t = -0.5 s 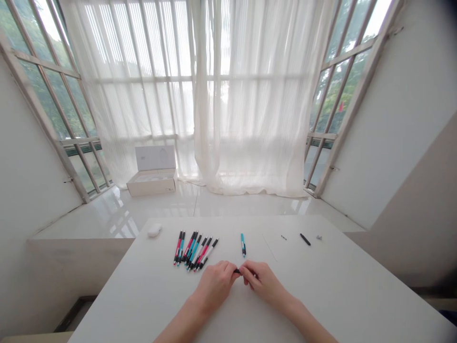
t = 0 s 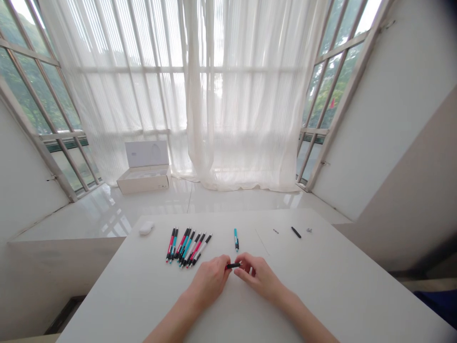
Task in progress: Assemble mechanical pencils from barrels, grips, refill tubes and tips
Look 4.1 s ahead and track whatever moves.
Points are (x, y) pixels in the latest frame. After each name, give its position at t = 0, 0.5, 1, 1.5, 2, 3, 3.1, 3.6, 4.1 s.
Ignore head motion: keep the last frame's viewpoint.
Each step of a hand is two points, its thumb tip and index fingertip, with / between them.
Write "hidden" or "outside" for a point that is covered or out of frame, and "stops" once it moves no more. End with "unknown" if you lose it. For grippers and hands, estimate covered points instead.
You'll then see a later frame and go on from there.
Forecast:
pink pencil barrel: (223, 268) (223, 270) (226, 266) (222, 271) (220, 264) hidden hidden hidden (202, 264)
black pencil grip: (234, 266) (235, 267) (237, 262) (243, 261) (275, 241) (296, 233) stops
small metal spring: hidden hidden hidden (235, 264) (229, 261) (219, 247) (216, 245) (213, 241) (213, 240)
thin translucent refill tube: hidden hidden hidden (229, 267) (225, 263) (216, 251) (215, 250) (213, 248) (210, 246)
left hand: (227, 269)/(230, 271) (228, 270)/(230, 272) (229, 269)/(231, 269) (231, 270)/(225, 273) (224, 264)/(226, 267) (212, 255)/(215, 253) (211, 253)/(213, 255) (208, 253)/(212, 258) (236, 282)/(229, 290)
right hand: (236, 270)/(236, 270) (236, 268)/(236, 267) (244, 262)/(243, 270) (249, 260)/(246, 262) (280, 246)/(281, 246) (294, 234)/(295, 235) (297, 238)/(297, 236) (301, 272)/(301, 276) (300, 271)/(306, 280)

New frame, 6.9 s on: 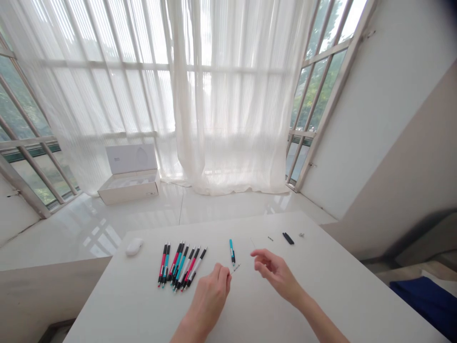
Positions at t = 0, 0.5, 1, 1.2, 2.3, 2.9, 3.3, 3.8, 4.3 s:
pink pencil barrel: hidden hidden (230, 287) (229, 285) (225, 273) (229, 269) (233, 268) (235, 276) (239, 252)
small metal spring: (237, 267) (243, 280) (270, 240) stops
thin translucent refill tube: (233, 271) (241, 282) (242, 282) (241, 278) (258, 248) (257, 252) stops
left hand: (226, 275)/(228, 281) (233, 283)/(237, 289) (229, 285)/(234, 289) (230, 282)/(234, 286) (227, 275)/(230, 264) (228, 273)/(231, 267) (234, 282)/(235, 270) (229, 282)/(237, 265) (213, 270)/(219, 264)
right hand: (255, 263)/(253, 262) (248, 279)/(246, 284) (272, 240)/(269, 242) (267, 239)/(266, 240) (259, 243)/(259, 247) (235, 271)/(233, 271) (234, 264)/(235, 270) (231, 267)/(230, 267) (236, 244)/(235, 244)

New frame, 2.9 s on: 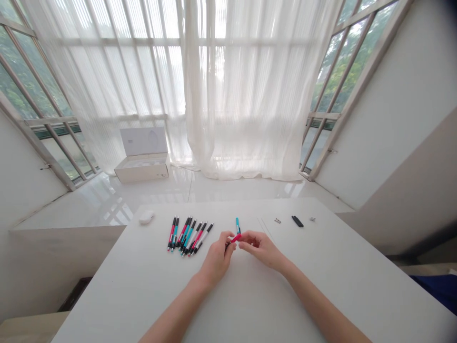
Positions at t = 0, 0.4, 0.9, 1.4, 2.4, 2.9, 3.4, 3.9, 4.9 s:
pink pencil barrel: (233, 240) (238, 240) (240, 246) (244, 229) (228, 236) (230, 231) stops
white pencil barrel: (201, 241) (201, 241) (201, 241) (203, 239) (207, 234) (228, 245) (230, 249) (227, 253) (230, 248)
black pencil grip: (210, 228) (210, 228) (210, 228) (210, 228) (213, 226) (238, 244) (236, 248) (235, 250) (235, 246)
silver pencil tip: hidden hidden hidden hidden (215, 222) (246, 245) (245, 247) (245, 249) (310, 228)
left hand: (233, 245)/(235, 239) (238, 252)/(239, 243) (234, 253)/(242, 238) (218, 241)/(224, 236) (206, 235)/(206, 239) (228, 248)/(232, 246) (233, 252)/(233, 256) (233, 255)/(233, 252) (230, 249)/(232, 252)
right hand: (240, 242)/(237, 244) (239, 236)/(240, 242) (236, 239)/(235, 239) (242, 223)/(240, 223) (226, 225)/(227, 226) (242, 239)/(247, 254) (241, 245)/(250, 260) (242, 245)/(244, 255) (308, 230)/(305, 231)

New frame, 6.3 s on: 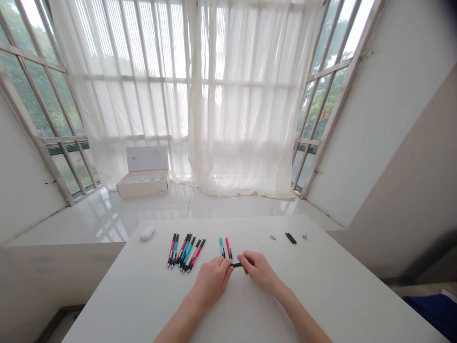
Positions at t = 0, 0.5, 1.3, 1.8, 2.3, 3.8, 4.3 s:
black pencil grip: (236, 265) (236, 264) (240, 266) (239, 264) (241, 257) (249, 247) (281, 244)
right hand: (237, 257)/(245, 272) (237, 264)/(238, 269) (237, 262)/(238, 266) (238, 269)/(237, 264) (243, 256)/(245, 261) (254, 250)/(257, 252) (285, 248)/(287, 250)

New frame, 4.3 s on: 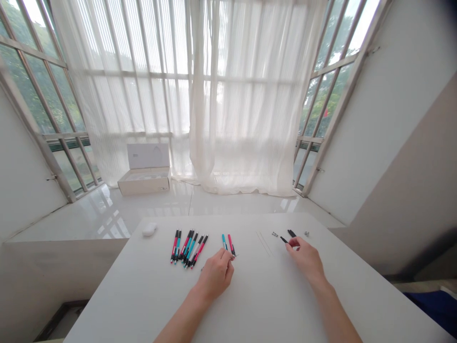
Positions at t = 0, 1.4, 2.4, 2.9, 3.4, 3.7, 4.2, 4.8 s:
small metal spring: (235, 255) (239, 261) (273, 234) stops
thin translucent refill tube: hidden (236, 262) (240, 259) (241, 261) (239, 257) (240, 255) (242, 254) (248, 248)
left hand: (228, 262)/(233, 263) (233, 265)/(235, 270) (233, 265)/(237, 268) (233, 264)/(238, 266) (232, 263)/(238, 262) (228, 268)/(241, 257) (231, 261)/(238, 259) (233, 260)/(234, 264)
right hand: (287, 245)/(289, 247) (249, 252)/(247, 251) (275, 235)/(275, 234) (269, 233)/(268, 235) (244, 255)/(245, 260) (245, 256)/(245, 259) (248, 256)/(248, 258) (244, 249)/(242, 253)

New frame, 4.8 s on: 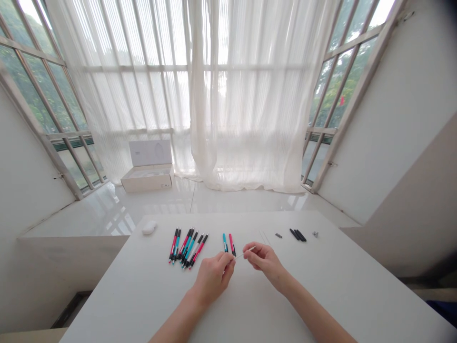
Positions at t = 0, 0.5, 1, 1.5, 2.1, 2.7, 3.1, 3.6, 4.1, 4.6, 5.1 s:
white pencil barrel: (231, 260) (233, 258) (234, 261) (235, 262) (237, 259) (242, 251) (243, 252) (215, 247) (226, 243) stops
pink mechanical pencil: (199, 251) (199, 251) (199, 251) (199, 251) (199, 251) (199, 251) (199, 251) (199, 251) (205, 240) (232, 255) (233, 260)
thin translucent refill tube: (248, 251) (273, 237) (265, 237) (262, 242) hidden hidden hidden hidden hidden hidden hidden
left hand: (232, 263)/(234, 267) (232, 265)/(239, 259) (233, 265)/(241, 255) (234, 267)/(241, 257) (232, 264)/(238, 260) (230, 260)/(232, 265) (233, 266)/(234, 268) (211, 255)/(209, 260) (203, 247)/(203, 247) (226, 257)/(227, 260) (231, 265)/(237, 260)
right hand: (244, 252)/(243, 255) (273, 234)/(274, 241) (268, 239)/(269, 241) (265, 243)/(263, 244) (247, 251)/(248, 258) (250, 248)/(249, 252) (250, 247)/(248, 249) (251, 247)/(249, 251) (251, 247)/(250, 251) (248, 251)/(246, 249) (246, 254)/(249, 264)

